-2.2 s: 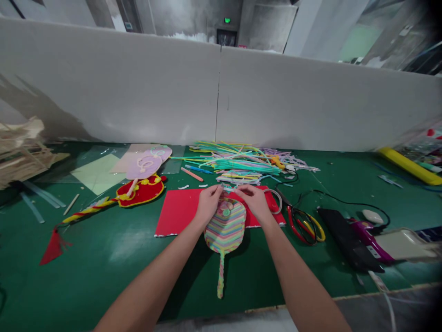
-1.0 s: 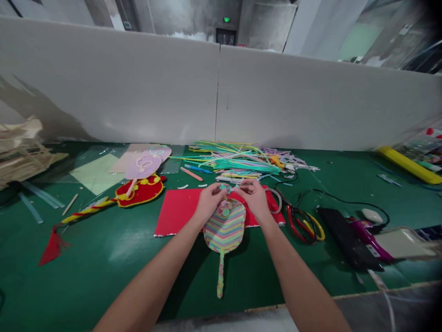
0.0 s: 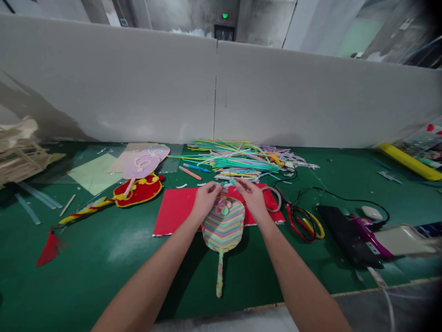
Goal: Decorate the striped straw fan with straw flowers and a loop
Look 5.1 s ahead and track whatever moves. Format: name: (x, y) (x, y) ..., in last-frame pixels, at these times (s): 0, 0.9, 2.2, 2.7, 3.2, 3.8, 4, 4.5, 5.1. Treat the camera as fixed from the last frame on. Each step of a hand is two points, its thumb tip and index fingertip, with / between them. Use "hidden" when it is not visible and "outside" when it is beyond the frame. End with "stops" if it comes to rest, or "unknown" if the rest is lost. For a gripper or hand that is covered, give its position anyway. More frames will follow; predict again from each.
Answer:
teal straw flower cluster: (229, 186) (223, 155) (222, 162) (223, 162) (233, 154) stops
white tape backing strip: hidden hidden (229, 163) (230, 163) (234, 154) (234, 158) (236, 159) (234, 160) (231, 159)
left hand: (223, 184)/(223, 190) (220, 154)/(215, 164) (222, 161)/(220, 167) (225, 162)/(222, 168) (216, 145)/(222, 155) (225, 155)/(226, 163) (224, 155)/(228, 164) (224, 157)/(227, 166) (224, 154)/(224, 163)
right hand: (236, 185)/(235, 185) (231, 155)/(231, 155) (238, 163)/(232, 167) (237, 166)/(235, 169) (245, 154)/(244, 160) (245, 156)/(244, 162) (246, 155)/(246, 162) (244, 156)/(244, 164) (242, 159)/(241, 161)

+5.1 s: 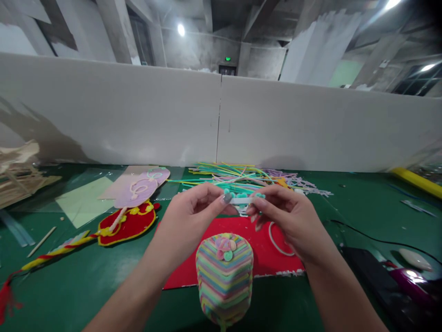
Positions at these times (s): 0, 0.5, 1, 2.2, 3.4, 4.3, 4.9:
teal straw flower cluster: (240, 196) (245, 195) (233, 201) (230, 202) (234, 194) stops
left hand: (231, 196)/(230, 205) (242, 212)/(235, 204) (234, 201)/(232, 204) (231, 200)/(228, 206) (225, 216)/(240, 216) (235, 214)/(241, 216) (233, 214)/(240, 213)
right hand: (254, 202)/(252, 202) (262, 205)/(261, 198) (246, 209)/(243, 206) (248, 208)/(242, 206) (248, 210)/(244, 206) (251, 210)/(243, 206) (251, 212)/(241, 209)

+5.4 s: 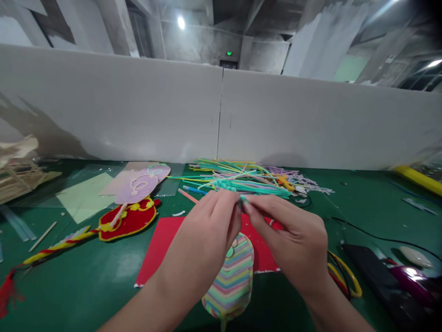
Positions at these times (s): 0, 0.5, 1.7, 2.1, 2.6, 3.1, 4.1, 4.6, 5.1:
teal straw flower cluster: (233, 191) (234, 191) (236, 198) (241, 196) (232, 188) (233, 188) (238, 193) (247, 210) (255, 246)
left hand: (236, 211)/(241, 213) (232, 211)/(241, 213) (232, 212)/(237, 214) (230, 204)/(235, 205) (230, 206)/(236, 201) (229, 207)/(239, 201) (222, 191)/(215, 174) (245, 217)/(239, 210) (243, 251)/(249, 248)
right hand: (252, 211)/(244, 207) (250, 207)/(244, 204) (247, 211)/(236, 208) (249, 204)/(244, 202) (247, 203)/(243, 203) (249, 204)/(242, 201) (249, 198)/(245, 197) (257, 218)/(250, 218) (263, 253)/(253, 245)

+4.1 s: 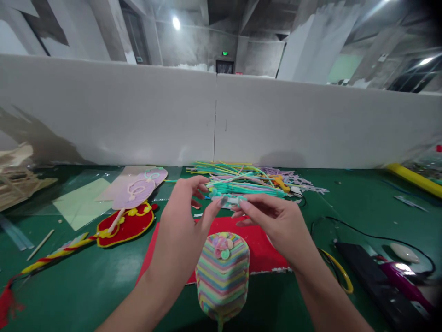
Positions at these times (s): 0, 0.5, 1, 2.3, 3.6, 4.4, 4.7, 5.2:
teal straw flower cluster: (231, 200) (240, 217) (249, 252) (235, 217) stops
thin white tape roll: hidden hidden (297, 254) (269, 221) (242, 221) (230, 190) (233, 188) (238, 188)
left hand: (217, 199)/(209, 183) (239, 223)/(232, 217) (238, 255)/(244, 253) (209, 226)/(214, 220) (221, 206)/(228, 196) (231, 212)/(233, 208) (227, 204)/(233, 200) (225, 200)/(228, 202)
right hand: (242, 205)/(238, 204) (249, 224)/(243, 224) (256, 257)/(247, 249) (271, 227)/(271, 230) (232, 204)/(227, 204) (234, 208)/(236, 213) (243, 205)/(236, 203) (248, 201)/(246, 199)

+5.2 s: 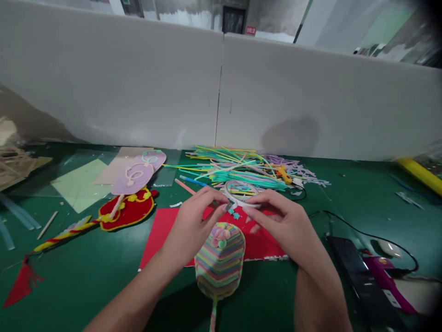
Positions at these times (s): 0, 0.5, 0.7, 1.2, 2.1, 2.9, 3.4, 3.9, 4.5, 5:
thin white tape roll: (240, 193) (239, 197) (242, 195) (236, 217) (236, 225) (235, 227) (235, 226) (237, 228) (238, 231) (239, 232)
left hand: (225, 205)/(228, 207) (227, 208)/(233, 212) (225, 205)/(228, 210) (231, 212)/(234, 219) (230, 220)/(237, 224) (229, 219)/(237, 224) (228, 218)/(235, 223) (234, 223)/(236, 229) stops
right hand: (250, 210)/(247, 206) (245, 208)/(242, 207) (248, 205)/(246, 195) (240, 217)/(233, 218) (243, 220)/(237, 228) (244, 224)/(234, 229) (245, 221)/(235, 223) (246, 222)/(236, 226) (245, 224)/(237, 234) (247, 222)/(236, 227)

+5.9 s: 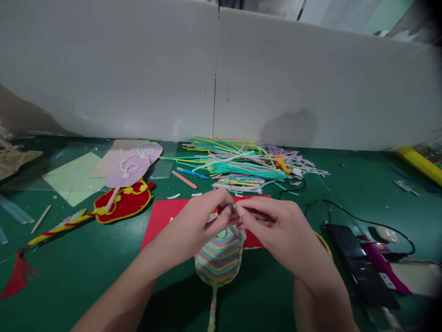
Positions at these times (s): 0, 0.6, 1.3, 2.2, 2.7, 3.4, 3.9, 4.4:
left hand: (230, 210)/(231, 219) (231, 214)/(228, 224) (227, 204)/(228, 215) (228, 210)/(236, 210) (230, 212)/(234, 208) (227, 219)/(236, 205) (224, 215)/(233, 204) (225, 208)/(225, 214)
right hand: (242, 213)/(230, 214) (239, 215)/(227, 219) (240, 215)/(228, 216) (245, 209)/(236, 214) (243, 210)/(234, 210) (247, 207)/(233, 207) (246, 205)/(235, 209) (239, 212)/(230, 216)

